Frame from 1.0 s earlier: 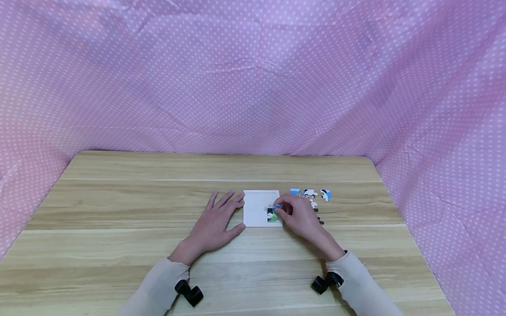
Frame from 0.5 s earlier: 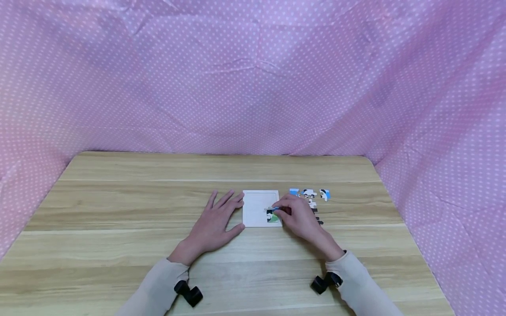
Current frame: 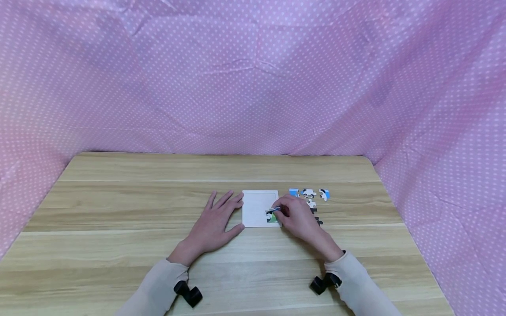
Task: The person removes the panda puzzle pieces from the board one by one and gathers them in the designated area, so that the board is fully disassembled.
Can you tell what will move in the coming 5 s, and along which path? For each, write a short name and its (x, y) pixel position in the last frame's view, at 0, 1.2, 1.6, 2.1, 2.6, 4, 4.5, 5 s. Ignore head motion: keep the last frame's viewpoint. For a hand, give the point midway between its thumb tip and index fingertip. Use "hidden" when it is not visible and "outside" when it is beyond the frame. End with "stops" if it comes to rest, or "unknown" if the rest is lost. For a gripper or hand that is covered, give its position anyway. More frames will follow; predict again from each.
blue, black and white puzzle piece: (272, 210) (278, 201) (284, 203) (297, 202) (311, 204) (325, 208) stops
right hand: (271, 213) (279, 199) (288, 199) (303, 201) (315, 203) (333, 208) stops

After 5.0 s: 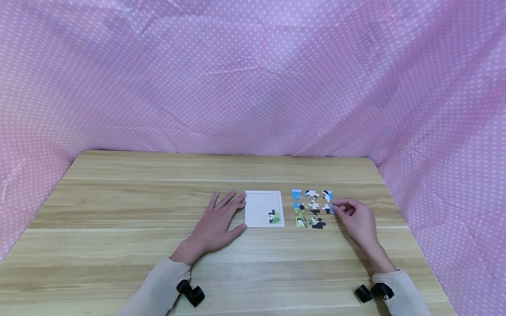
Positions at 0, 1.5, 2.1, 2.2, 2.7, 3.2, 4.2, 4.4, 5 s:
right hand: (334, 208) (326, 208) (313, 213) (311, 214) (300, 218) (288, 219) (277, 221) (275, 220) (275, 217)

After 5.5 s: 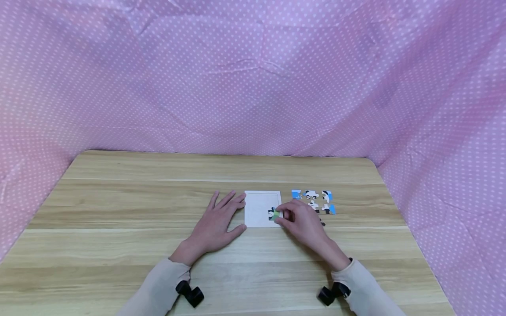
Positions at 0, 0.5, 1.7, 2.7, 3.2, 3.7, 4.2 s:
green, black and white puzzle piece: (274, 214) (275, 214) (308, 220) (331, 222) stops
right hand: (274, 218) (276, 219) (310, 224) (336, 225) stops

